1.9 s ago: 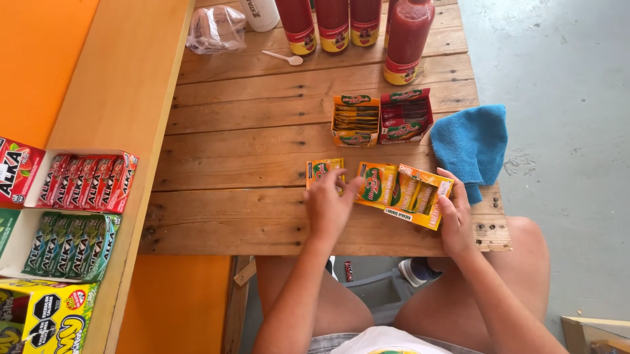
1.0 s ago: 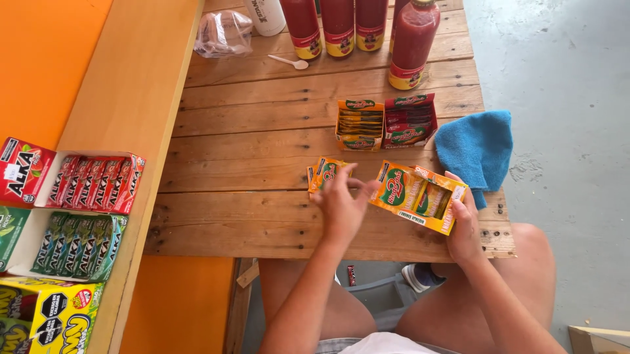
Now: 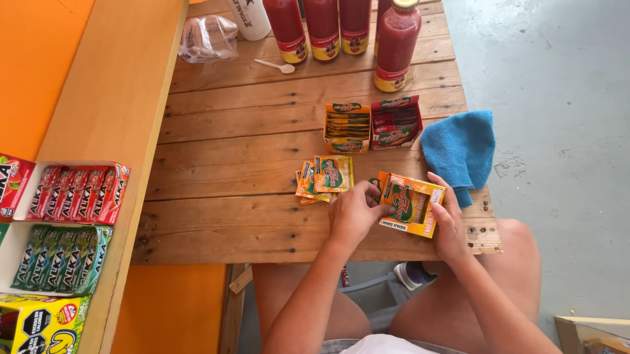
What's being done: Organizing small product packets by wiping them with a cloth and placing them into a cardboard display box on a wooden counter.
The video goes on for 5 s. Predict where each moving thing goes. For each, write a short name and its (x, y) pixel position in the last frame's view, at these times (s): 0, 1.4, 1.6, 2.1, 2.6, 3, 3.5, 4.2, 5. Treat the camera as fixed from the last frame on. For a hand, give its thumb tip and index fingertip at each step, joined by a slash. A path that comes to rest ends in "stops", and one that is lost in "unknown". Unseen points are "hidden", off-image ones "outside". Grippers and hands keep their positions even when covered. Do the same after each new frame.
orange cardboard display box: (409, 206) (413, 200) (411, 204) (413, 198) (410, 200) (414, 198) (365, 189) (333, 232) (338, 230)
blue cloth: (460, 150) (460, 150) (460, 150) (460, 150) (460, 150) (460, 150) (460, 150) (394, 201) (378, 231)
yellow-orange drink packet: hidden hidden hidden (404, 194) (394, 192) (320, 166) stops
yellow-orange drink packet: hidden (409, 197) (404, 204) (336, 168) (319, 167) hidden hidden hidden hidden
left hand: (396, 210)/(377, 197) (370, 188)/(368, 189) (404, 206)/(383, 201) (326, 166)/(321, 169) (385, 200)/(372, 198) (309, 171)/(304, 174) (370, 214)/(349, 182) (316, 206)/(336, 190) (319, 239)/(317, 203)
right hand: (440, 205)/(437, 173) (443, 203)/(444, 171) (438, 205)/(437, 168) (448, 200)/(443, 169) (439, 200)/(438, 169) (447, 200)/(443, 170) (376, 225)/(403, 194) (418, 246)/(400, 224) (345, 253)/(330, 226)

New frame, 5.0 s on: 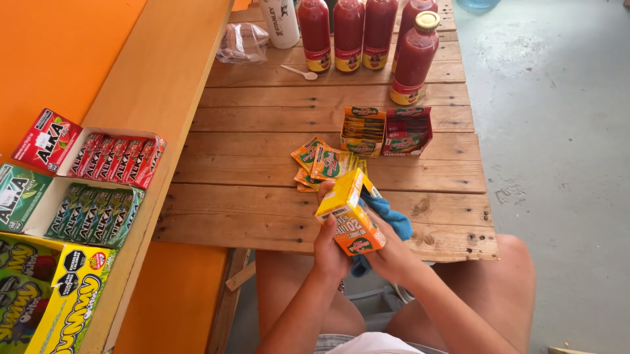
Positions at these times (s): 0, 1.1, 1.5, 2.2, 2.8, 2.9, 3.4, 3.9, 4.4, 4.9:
orange cardboard display box: (349, 212) (358, 213) (331, 198) (346, 219) (363, 251) (363, 248) (375, 206) (394, 191) (286, 183) (261, 185)
blue cloth: (386, 218) (366, 266) (347, 253) (382, 208) (382, 210) (392, 211) (454, 175) (455, 180) stops
left hand: (333, 217)/(332, 188) (323, 198)/(341, 182) (301, 187)/(319, 179) (301, 190)/(334, 175) (349, 203)/(378, 212) (348, 200)/(378, 211) (360, 206)/(383, 217) (385, 204)/(373, 204) (307, 208)/(258, 176) (275, 207)/(217, 203)
right hand: (354, 235)/(342, 211) (354, 239)/(356, 227) (336, 304)/(335, 237) (383, 222)/(389, 186) (371, 242)/(374, 207) (374, 233)/(383, 206) (422, 211)/(425, 186) (408, 211)/(426, 184) (358, 183)/(363, 159) (341, 184)/(345, 184)

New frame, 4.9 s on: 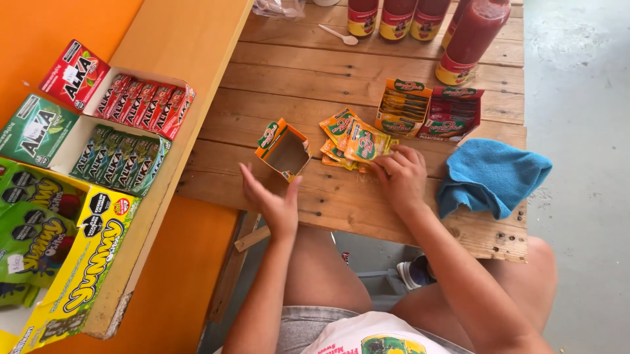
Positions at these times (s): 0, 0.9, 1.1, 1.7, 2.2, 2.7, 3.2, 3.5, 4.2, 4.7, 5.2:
blue cloth: (492, 177) (492, 177) (492, 177) (421, 212) (455, 197) (378, 218) (425, 231) (480, 191) (505, 193) (499, 193) (518, 198)
yellow-orange drink packet: (379, 163) (370, 178) (375, 200) (400, 211) (425, 221) (424, 216) (396, 205) (287, 127) (293, 151) stops
left hand: (301, 178)/(242, 165) (373, 187)/(360, 160) (372, 192)/(382, 169) (375, 193)/(397, 194) (440, 228)/(389, 173) (446, 218)/(442, 179) (399, 206)/(393, 183) (284, 131)/(279, 135) (284, 149)/(274, 120) (289, 148)/(279, 118) (372, 148)/(350, 143)
right hand: (372, 163)/(376, 163) (382, 207)/(364, 193) (438, 195)/(458, 162) (388, 252)/(383, 203) (459, 220)/(430, 192) (412, 235)/(398, 225) (414, 217)/(428, 196) (496, 187)/(508, 181) (524, 191)/(541, 188) (518, 190)/(528, 185) (543, 198)/(560, 193)

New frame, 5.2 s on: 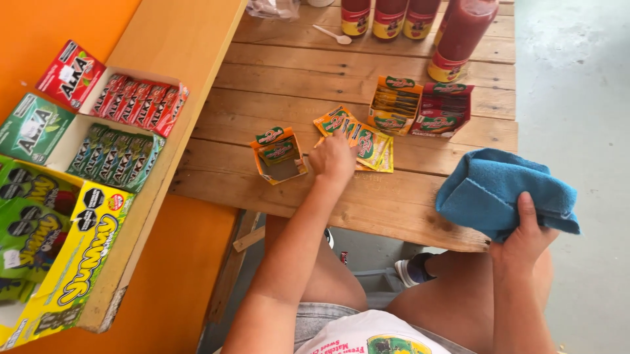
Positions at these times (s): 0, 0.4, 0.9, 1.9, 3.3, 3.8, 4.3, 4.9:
blue cloth: (502, 194) (429, 193) (462, 186) (441, 221) (476, 199) (478, 197) (478, 199) (474, 185)
yellow-orange drink packet: (365, 144) (398, 162) (430, 211) (416, 203) (279, 154) stops
yellow-orange drink packet: hidden (362, 140) (362, 140) (362, 140) (362, 140) (375, 146) (370, 143) (449, 198)
left hand: (362, 147)/(340, 142) (399, 171)/(389, 178) (438, 209)/(436, 186) (427, 196)/(414, 148) (342, 136)/(338, 129) (357, 134)/(345, 135) (372, 144)/(359, 142) (458, 214)/(459, 191)
right hand: (526, 193)/(543, 189) (422, 207)/(448, 189) (480, 188)/(462, 181) (409, 219)/(429, 187) (492, 194)/(499, 185) (492, 193)/(515, 184) (493, 195)/(515, 184) (488, 207)/(495, 182)

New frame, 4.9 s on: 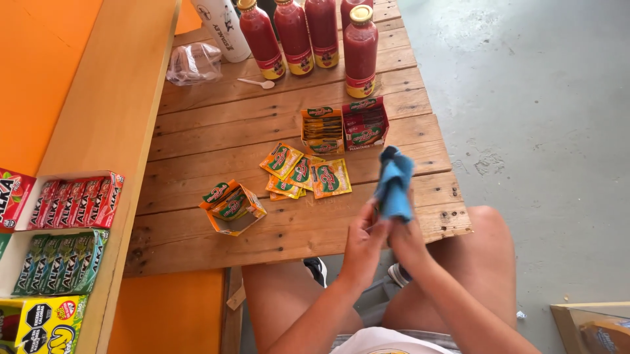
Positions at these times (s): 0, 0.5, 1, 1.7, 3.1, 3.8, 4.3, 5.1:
blue cloth: (395, 186) (397, 210) (418, 190) (411, 191) (380, 192) (393, 202) (438, 173) (428, 186)
yellow-orange drink packet: (378, 204) (367, 209) (222, 207) hidden (238, 204) (238, 204) hidden hidden
yellow-orange drink packet: (281, 159) (281, 159) (281, 159) (281, 159) hidden (379, 199) (265, 180) (229, 207)
left hand: (389, 216)/(387, 194) (375, 203)/(348, 173) (234, 196)/(222, 199) (256, 171)/(249, 167) (349, 204)/(360, 194) (384, 208)/(380, 174) (267, 180)/(261, 185) (193, 213)/(206, 185)
right hand: (411, 202)/(412, 177) (376, 238)/(365, 216) (422, 195)/(430, 177) (412, 190)/(427, 177) (365, 231)/(374, 184) (416, 216)/(378, 195) (452, 174)/(452, 164) (428, 194)/(439, 173)

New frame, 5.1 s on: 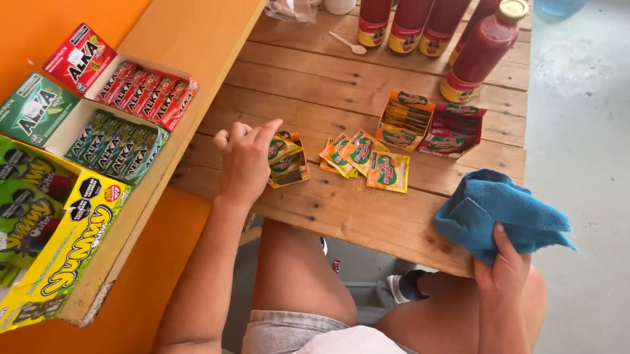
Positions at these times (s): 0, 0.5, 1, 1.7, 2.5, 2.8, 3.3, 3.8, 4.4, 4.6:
blue cloth: (500, 216) (501, 216) (502, 217) (503, 217) (507, 218) (505, 217) (466, 224) (499, 216) (479, 232) (466, 236)
yellow-orange drink packet: (388, 171) (388, 171) (388, 171) (388, 171) (388, 171) (398, 170) (428, 190) (466, 238) (448, 216) (438, 214)
left hand: (256, 145)/(279, 122) (274, 143)/(289, 121) (293, 195)/(289, 189) (305, 198)/(292, 181) (376, 160)/(359, 147) (402, 176)/(378, 149) (435, 182)/(423, 184) (463, 215)/(468, 205) (460, 223)/(439, 192) (445, 222)/(430, 205)
right hand: (499, 224)/(518, 208) (501, 223)/(520, 209) (500, 226)/(517, 210) (502, 227)/(517, 211) (501, 220)/(522, 214) (498, 220)/(520, 211) (464, 233)/(475, 224) (528, 245)/(493, 214) (442, 232)/(472, 216) (438, 228)/(464, 213)

